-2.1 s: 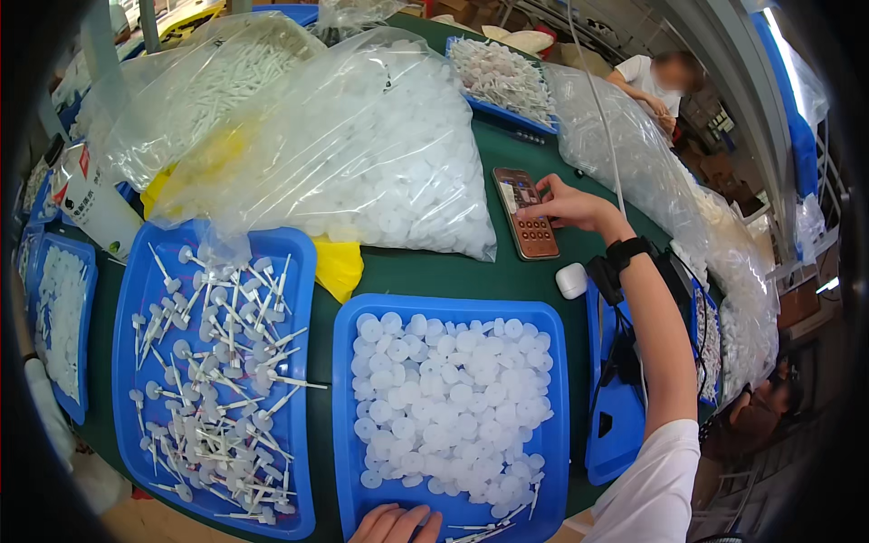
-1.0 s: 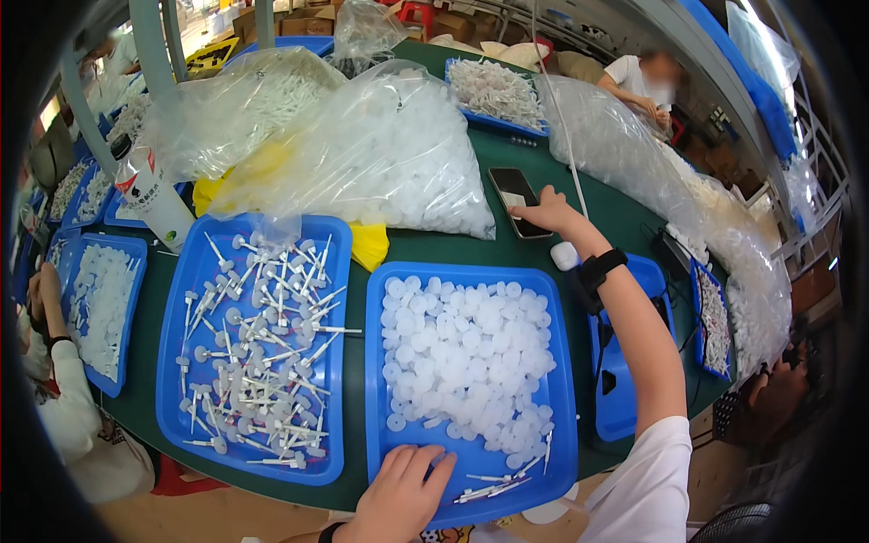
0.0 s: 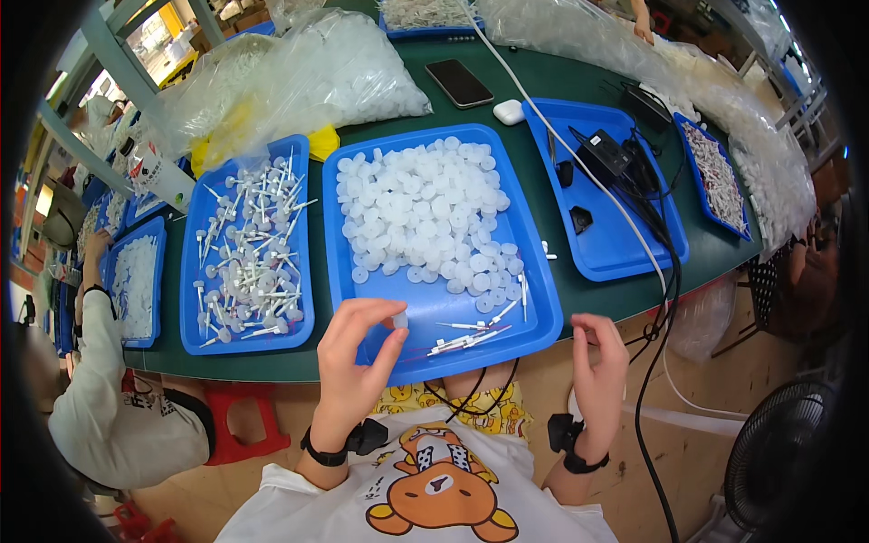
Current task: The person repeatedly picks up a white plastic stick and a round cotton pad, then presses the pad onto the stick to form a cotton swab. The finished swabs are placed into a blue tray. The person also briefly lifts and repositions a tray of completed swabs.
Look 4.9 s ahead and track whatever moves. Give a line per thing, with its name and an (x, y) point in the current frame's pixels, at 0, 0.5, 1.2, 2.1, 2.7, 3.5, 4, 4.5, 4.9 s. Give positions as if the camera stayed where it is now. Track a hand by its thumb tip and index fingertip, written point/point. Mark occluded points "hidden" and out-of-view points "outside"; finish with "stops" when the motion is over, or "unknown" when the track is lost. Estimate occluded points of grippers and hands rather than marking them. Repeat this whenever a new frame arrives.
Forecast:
round translucent white pad: (399, 320) (411, 315) (404, 312) (407, 354) (410, 355) (423, 366) (426, 369) (428, 382) (430, 381)
white plastic stick: hidden hidden (457, 316) (480, 345) (482, 356) (491, 359) (486, 376) (476, 377) (477, 382)
left hand: (400, 331)/(399, 306) (405, 324)/(411, 302) (391, 316)/(405, 295) (395, 363)/(404, 335) (397, 362)/(406, 336) (410, 369)/(422, 347) (420, 383)/(421, 351) (428, 401)/(418, 370) (421, 393)/(424, 371)
right hand: (580, 330)/(579, 319) (566, 276)/(564, 258) (470, 323)/(468, 313) (476, 347)/(488, 329) (471, 359)/(487, 343) (477, 361)/(486, 347) (460, 373)/(477, 359) (435, 388)/(448, 365) (429, 387)/(440, 374)

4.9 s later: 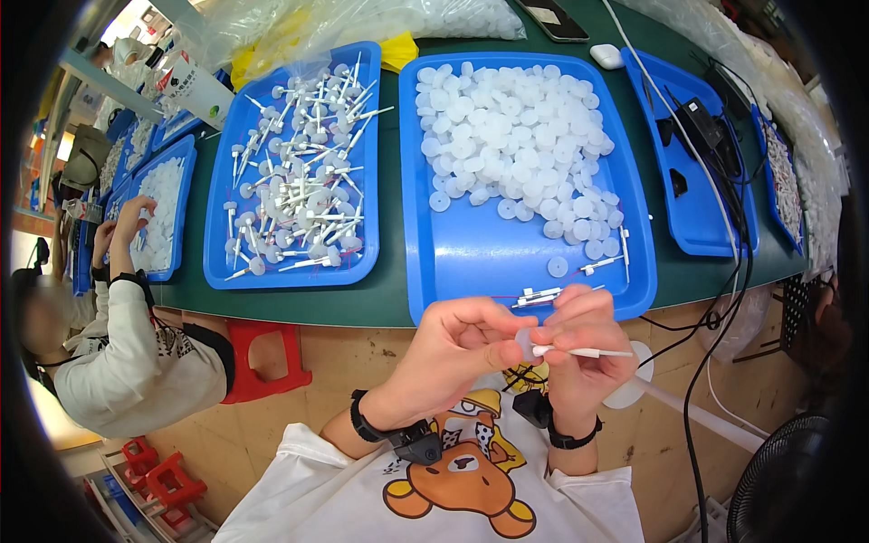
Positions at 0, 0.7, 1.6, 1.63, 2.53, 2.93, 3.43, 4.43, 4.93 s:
round translucent white pad: hidden hidden hidden hidden (523, 275) (514, 286) (529, 315) (429, 340) hidden
white plastic stick: hidden hidden (583, 287) (585, 292) (587, 322) (565, 323) (547, 323) (463, 341) hidden
left hand: (511, 359)/(516, 331) (280, 266)/(256, 239) (498, 235)/(505, 203) (499, 235)/(507, 205) (513, 281)/(524, 252) (499, 297)/(517, 268) (515, 332)/(535, 286) (420, 352)/(413, 328) (388, 273)/(389, 245)
right hand: (525, 353)/(544, 339) (576, 289)/(584, 273) (580, 297)/(589, 286) (583, 300)/(594, 289) (580, 332)/(585, 303) (564, 338)/(561, 306) (551, 339)/(556, 309) (462, 361)/(457, 336) (539, 306)/(542, 290)

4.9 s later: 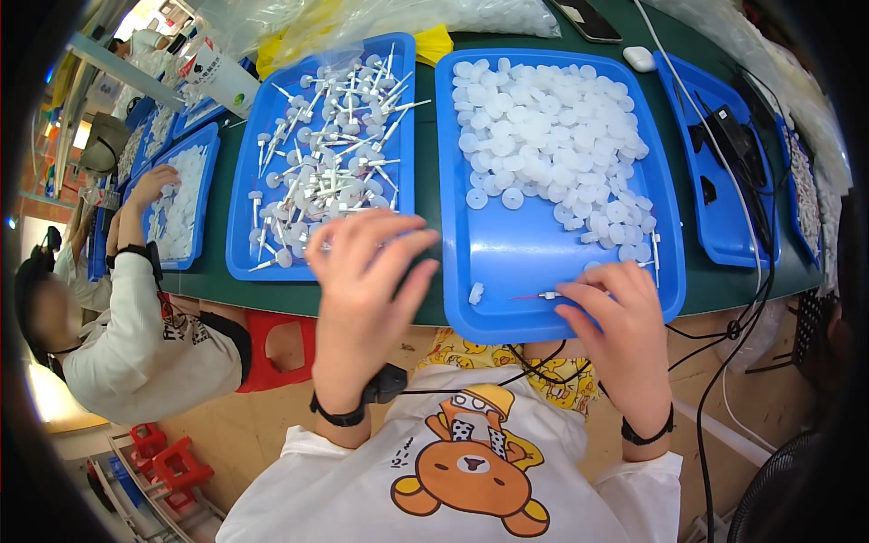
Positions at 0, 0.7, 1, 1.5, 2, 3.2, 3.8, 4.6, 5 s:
round translucent white pad: (477, 293) (483, 308) (486, 316) (507, 338) (516, 335) (519, 365) hidden hidden hidden
white plastic stick: (555, 295) (600, 291) (595, 329) hidden hidden (533, 358) hidden hidden hidden
round translucent white pad: (593, 272) (593, 272) (593, 272) (593, 272) (593, 272) (593, 272) (593, 272) (569, 264) (555, 260)
left hand: (422, 270)/(425, 241) (484, 295)/(505, 277) (489, 333)/(494, 300) (492, 353)/(512, 310) (516, 361)/(522, 318) (517, 389)/(516, 348) (312, 245)/(275, 218) (576, 290)/(595, 267) (547, 287)/(559, 246)
right hand: (572, 309)/(576, 293) (594, 305)/(592, 276) (597, 343)/(580, 301) (571, 375)/(542, 355) (558, 382)/(546, 347) (535, 362)/(524, 372) (606, 296)/(614, 276) (611, 304)/(612, 291) (612, 308)/(614, 289)

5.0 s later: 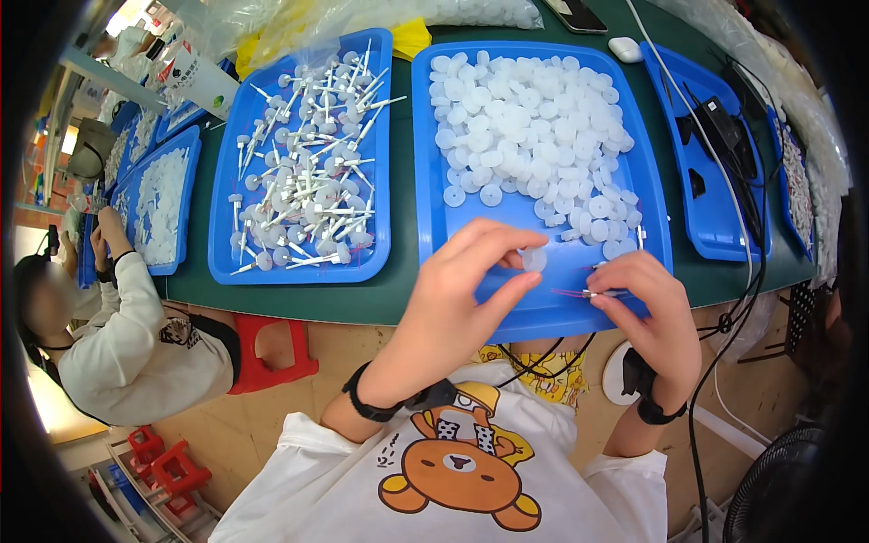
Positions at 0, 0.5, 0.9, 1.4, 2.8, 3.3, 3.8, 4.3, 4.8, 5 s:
round translucent white pad: (534, 258) (516, 307) (516, 310) (523, 318) hidden hidden hidden hidden hidden hidden
white plastic stick: (600, 293) (573, 325) (584, 325) (586, 324) hidden hidden hidden hidden hidden hidden
round translucent white pad: hidden hidden hidden hidden hidden hidden hidden (543, 252) (535, 301) (539, 314)
white plastic stick: (617, 262) (617, 262) (617, 262) (617, 262) (617, 262) (624, 273) (627, 283) hidden hidden hidden
left hand: (527, 285)/(539, 243) (500, 331)/(519, 281) (509, 335)/(525, 284) (516, 340)/(532, 295) (296, 265)/(270, 226) (551, 270)/(579, 240) (547, 257)/(566, 235) (538, 258)/(548, 243) (529, 303)/(550, 274) (523, 317)/(547, 282)
right hand: (596, 304)/(597, 285) (578, 349)/(561, 321) (576, 355)/(559, 327) (573, 352)/(558, 328) (604, 308)/(608, 289) (622, 281)/(623, 263) (629, 296)/(608, 263) (619, 314)/(601, 283) (570, 341)/(567, 313) (568, 343)/(561, 314)

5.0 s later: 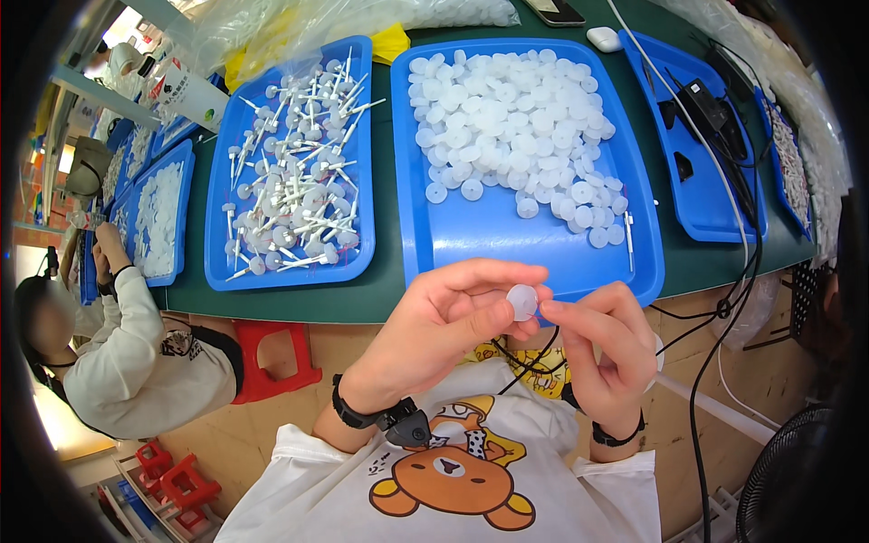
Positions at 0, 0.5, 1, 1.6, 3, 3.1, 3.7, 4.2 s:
round translucent white pad: (521, 303) (527, 314) (520, 302) (521, 289) (526, 304) (526, 305) (539, 325) (529, 343)
white plastic stick: hidden hidden (598, 327) (579, 323) (587, 330) (587, 330) (583, 340) (550, 347)
left hand: (504, 306)/(529, 271) (515, 317)/(538, 286) (504, 310)/(530, 276) (513, 303)/(525, 264) (519, 336)/(530, 279) (519, 340)/(529, 282) (529, 356)/(545, 302) (519, 362)/(534, 321)
right hand: (556, 332)/(543, 301) (554, 341)/(541, 309) (572, 334)/(544, 298) (559, 340)/(539, 303) (563, 359)/(555, 322) (564, 360)/(556, 321) (542, 339)/(565, 312) (542, 356)/(549, 333)

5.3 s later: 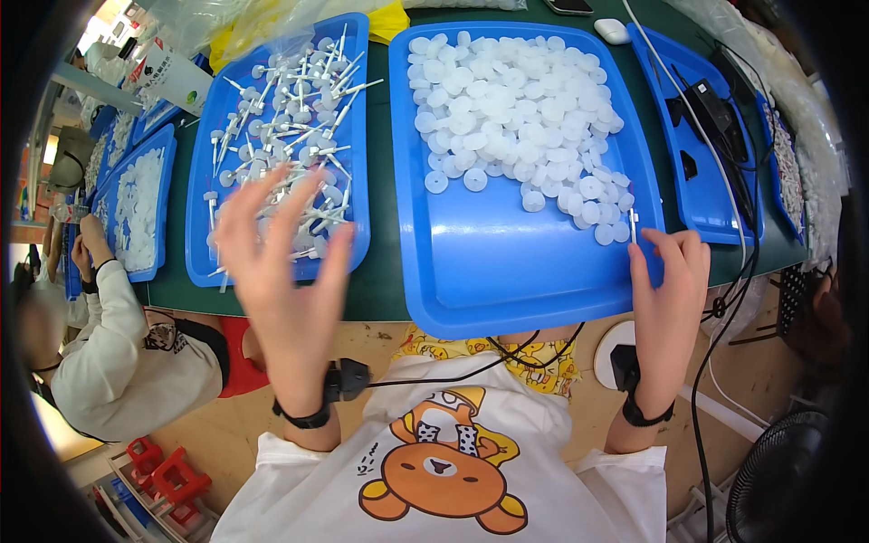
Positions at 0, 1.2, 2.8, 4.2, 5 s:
round translucent white pad: hidden (503, 269) (534, 320) hidden hidden
white plastic stick: (634, 227) (664, 254) (556, 338) hidden hidden
left hand: (343, 235)/(330, 180) (494, 291)/(501, 240) (519, 342)/(535, 295) (233, 258)/(194, 231) (316, 249)/(288, 209)
right hand: (638, 252)/(647, 241) (652, 262)/(661, 248) (567, 355)/(570, 329) (550, 313)/(547, 294) (638, 317)/(641, 304)

